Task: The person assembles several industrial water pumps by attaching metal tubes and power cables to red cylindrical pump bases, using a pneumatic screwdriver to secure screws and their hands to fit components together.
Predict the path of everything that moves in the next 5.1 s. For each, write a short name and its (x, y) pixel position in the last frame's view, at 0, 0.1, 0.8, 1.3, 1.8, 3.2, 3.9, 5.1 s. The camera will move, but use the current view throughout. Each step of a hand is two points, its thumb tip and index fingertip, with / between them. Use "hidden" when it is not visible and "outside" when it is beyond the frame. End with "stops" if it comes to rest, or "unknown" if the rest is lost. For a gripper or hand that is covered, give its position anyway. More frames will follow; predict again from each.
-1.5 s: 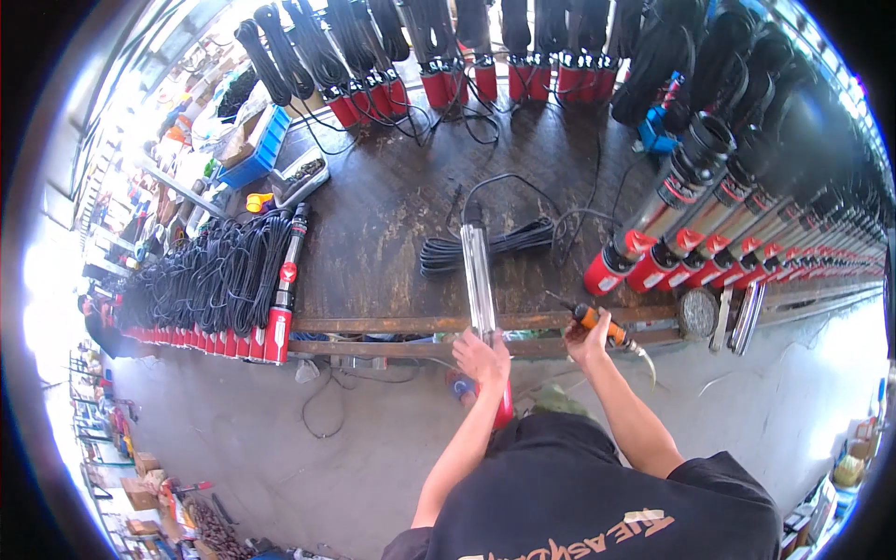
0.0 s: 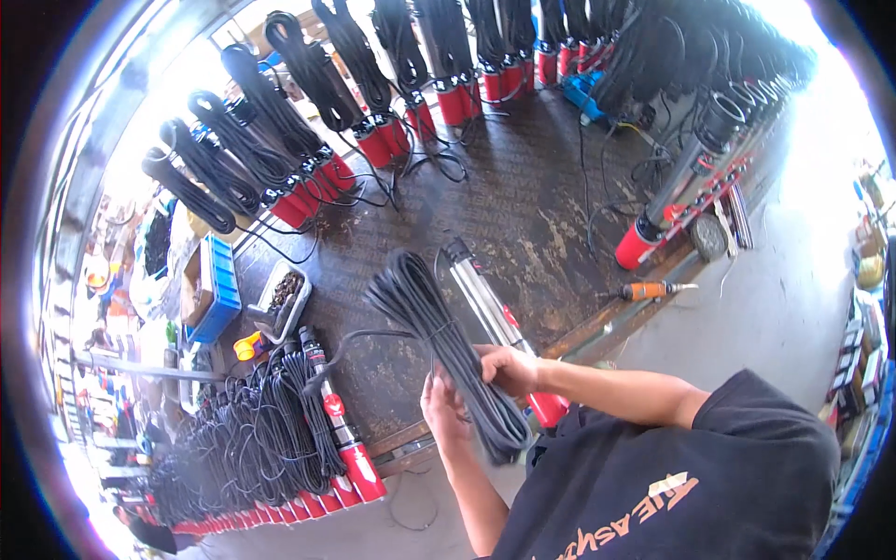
steel pump with red base: (501, 330) (501, 330) (523, 333) (526, 313) stops
steel pump with red base: (672, 196) (672, 196) (672, 196) (672, 196) (672, 196) (665, 296) (655, 320) (601, 365)
coiled black power cable: (448, 353) (461, 364) (485, 328) (507, 332) stops
coiled black power cable: hidden hidden hidden hidden hidden (640, 19) (576, 231) (565, 243)
left hand: (441, 381)/(457, 373) (463, 388)/(464, 385) (511, 374)/(480, 358) (501, 379)/(469, 379) (713, 185)/(707, 146) (755, 374)/(764, 352) (769, 364)/(773, 348) (635, 478)/(643, 452)
right hand: (482, 380)/(454, 365) (500, 372)/(495, 341) (532, 389)/(536, 335) (591, 334)/(590, 312) (637, 298)/(623, 285) (632, 46)/(652, 22) (577, 229)/(580, 248) (492, 137)/(496, 149)

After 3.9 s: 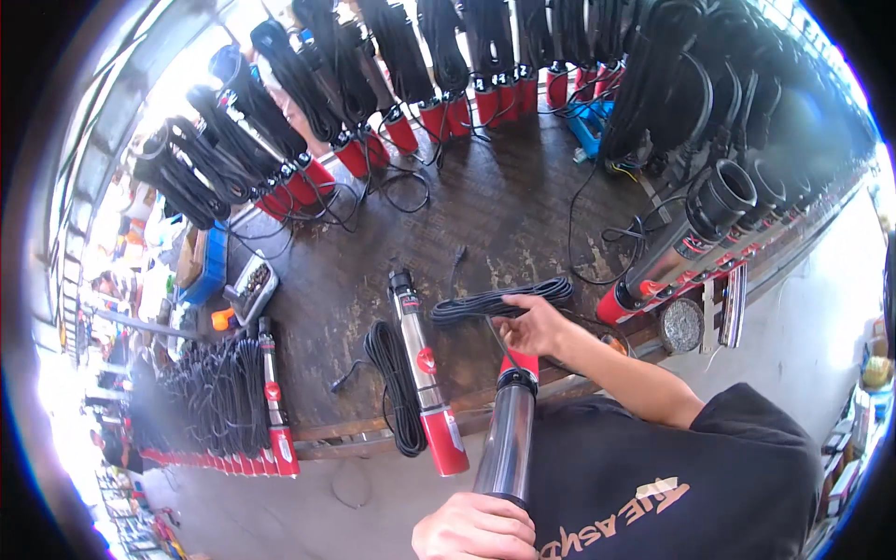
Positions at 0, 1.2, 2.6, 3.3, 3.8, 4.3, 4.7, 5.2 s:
steel pump with red base: (508, 441) (439, 475) (497, 438) (617, 470) (623, 481) (569, 459) (571, 426) (577, 434)
thin perforated metal strip: hidden hidden hidden (710, 293) (703, 295) (716, 307) (652, 360) (576, 324)
left hand: outside outside/(385, 554) outside/(502, 559) outside (595, 508)/(597, 485) (478, 404)/(480, 405) (503, 361)/(498, 355) (512, 357)/(508, 338)
right hand: (504, 297)/(499, 319) (425, 184)/(437, 193) (497, 328)/(478, 346) (693, 298)/(698, 305) (695, 309)/(706, 305) (713, 320)/(718, 328) (647, 358)/(651, 349) (543, 340)/(542, 345)

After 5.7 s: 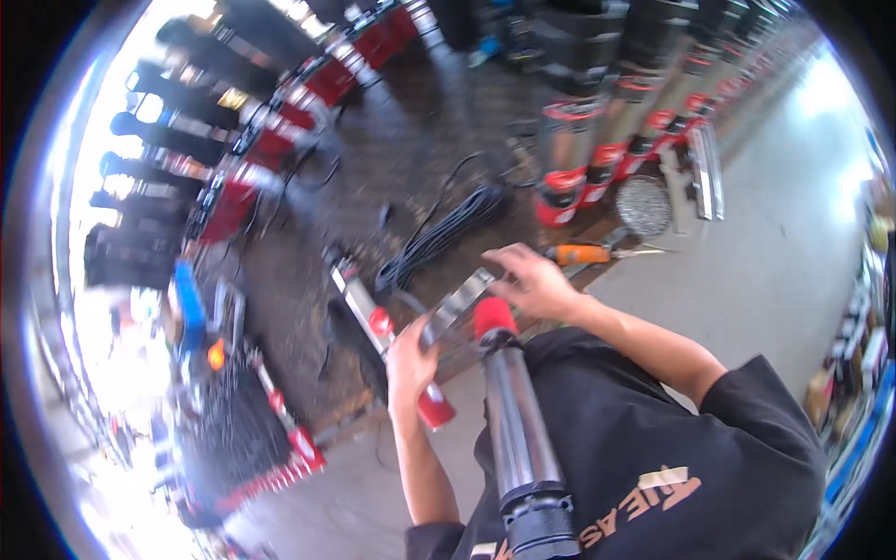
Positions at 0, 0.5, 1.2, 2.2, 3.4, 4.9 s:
steel pump with red base: (519, 417) (519, 417) (520, 426) (519, 426) (442, 278) (449, 276)
thin perforated metal strip: (456, 305) (447, 312) (494, 344) (482, 349) (471, 299) (464, 296)
left hand: (436, 345)/(429, 315) (441, 353)/(431, 326) (479, 399)/(482, 359) (505, 381)/(482, 355) (468, 284)/(454, 299) (465, 302)/(468, 301)
right hand: (497, 288)/(491, 257) (477, 332)/(473, 321) (529, 347)/(506, 335) (528, 347)/(487, 336) (465, 299)/(471, 286) (464, 289)/(469, 282)

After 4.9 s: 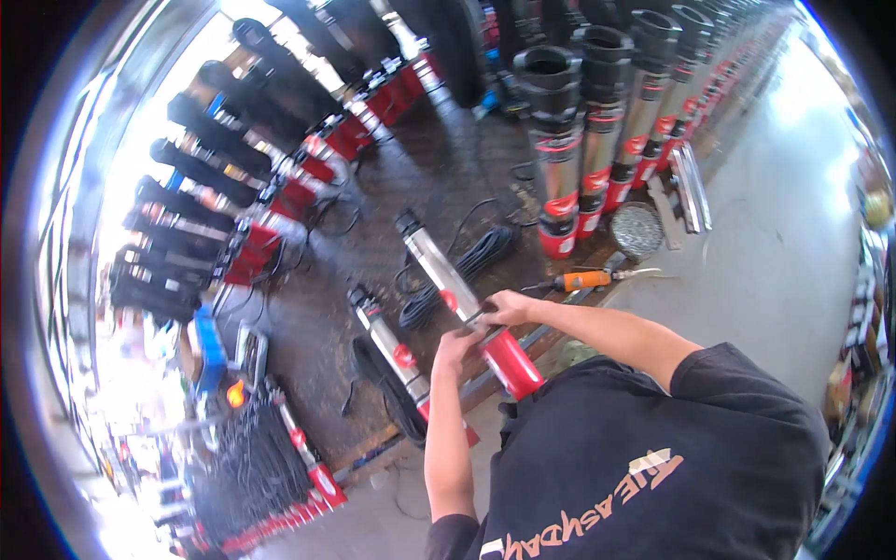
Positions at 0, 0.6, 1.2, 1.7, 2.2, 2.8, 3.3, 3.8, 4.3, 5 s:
orange pneumatic screwdriver: (584, 280) (584, 280) (584, 280) (584, 280) (585, 280) (557, 277) (528, 278) stops
left hand: (481, 333)/(483, 333) (502, 316)/(480, 317) (503, 318)/(484, 318) stops
right hand: (480, 320)/(483, 315) (641, 235)/(643, 229) (600, 242)/(600, 249) (498, 310)/(497, 306) (568, 270)/(560, 283) (521, 285)/(533, 254) (508, 280)/(509, 267) stops

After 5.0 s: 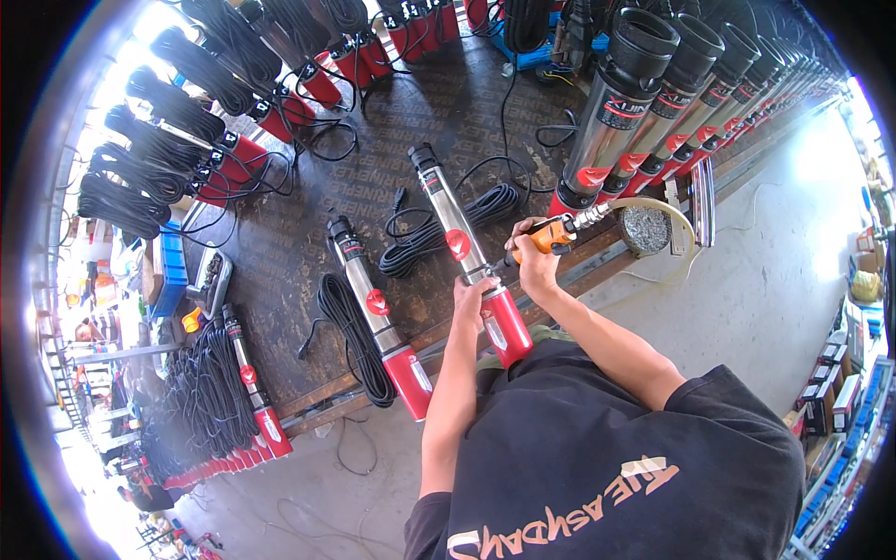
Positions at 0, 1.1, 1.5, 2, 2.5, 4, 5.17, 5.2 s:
orange pneumatic screwdriver: (546, 237) (540, 237) (538, 238) (535, 256) (541, 243) (713, 323) (636, 308) (618, 314)
left hand: (495, 280)/(478, 272) (494, 279)/(479, 272) (496, 280)/(479, 272) (495, 279)/(479, 272) (492, 282)/(476, 273) (620, 206)/(621, 205) (527, 287)/(530, 295) (521, 291)/(526, 299)
right hand: (515, 238)/(525, 227) (511, 240)/(521, 228) (511, 240)/(519, 230) (505, 257)/(511, 248) (507, 248)/(512, 240) (655, 294)/(665, 289) (585, 298)/(591, 287) (574, 302)/(583, 291)

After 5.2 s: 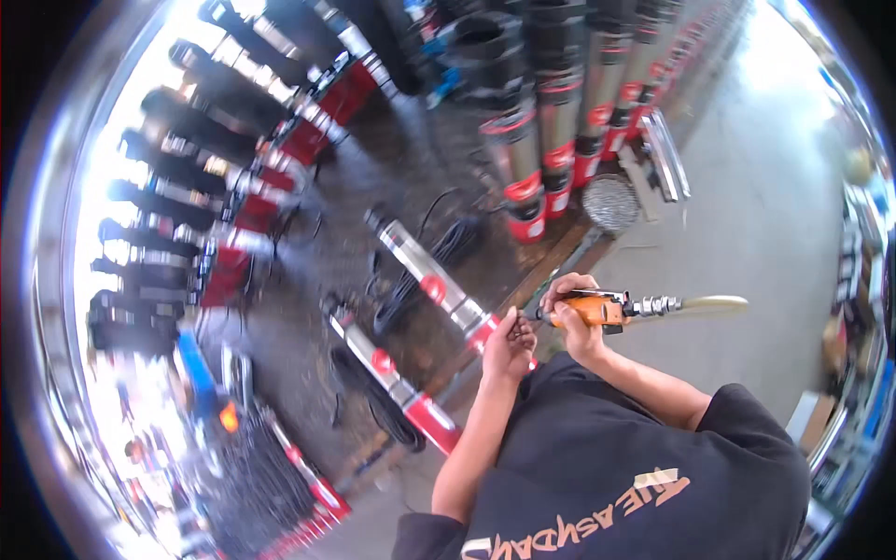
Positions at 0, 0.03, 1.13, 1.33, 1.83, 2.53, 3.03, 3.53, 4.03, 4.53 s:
orange pneumatic screwdriver: (591, 309) (579, 318) (509, 283) (505, 309) (613, 286) (651, 317) (637, 260) (548, 279) (412, 237) (396, 227)
left hand: (507, 312)/(512, 318) (503, 317)/(510, 324) (449, 354)/(455, 350) (431, 327)/(444, 332) (492, 325)/(467, 342) (594, 199)/(584, 197) (539, 248)/(544, 255) (472, 283)/(486, 284) (409, 257)/(408, 252) (405, 258)/(409, 247)
right hand: (554, 308)/(557, 295) (545, 315)/(550, 302) (480, 294)/(482, 286) (487, 317)/(489, 315) (588, 281)/(593, 270) (628, 306)/(635, 296) (599, 237)/(604, 233) (502, 283)/(508, 263) (396, 245)/(388, 235) (382, 237)/(376, 229)

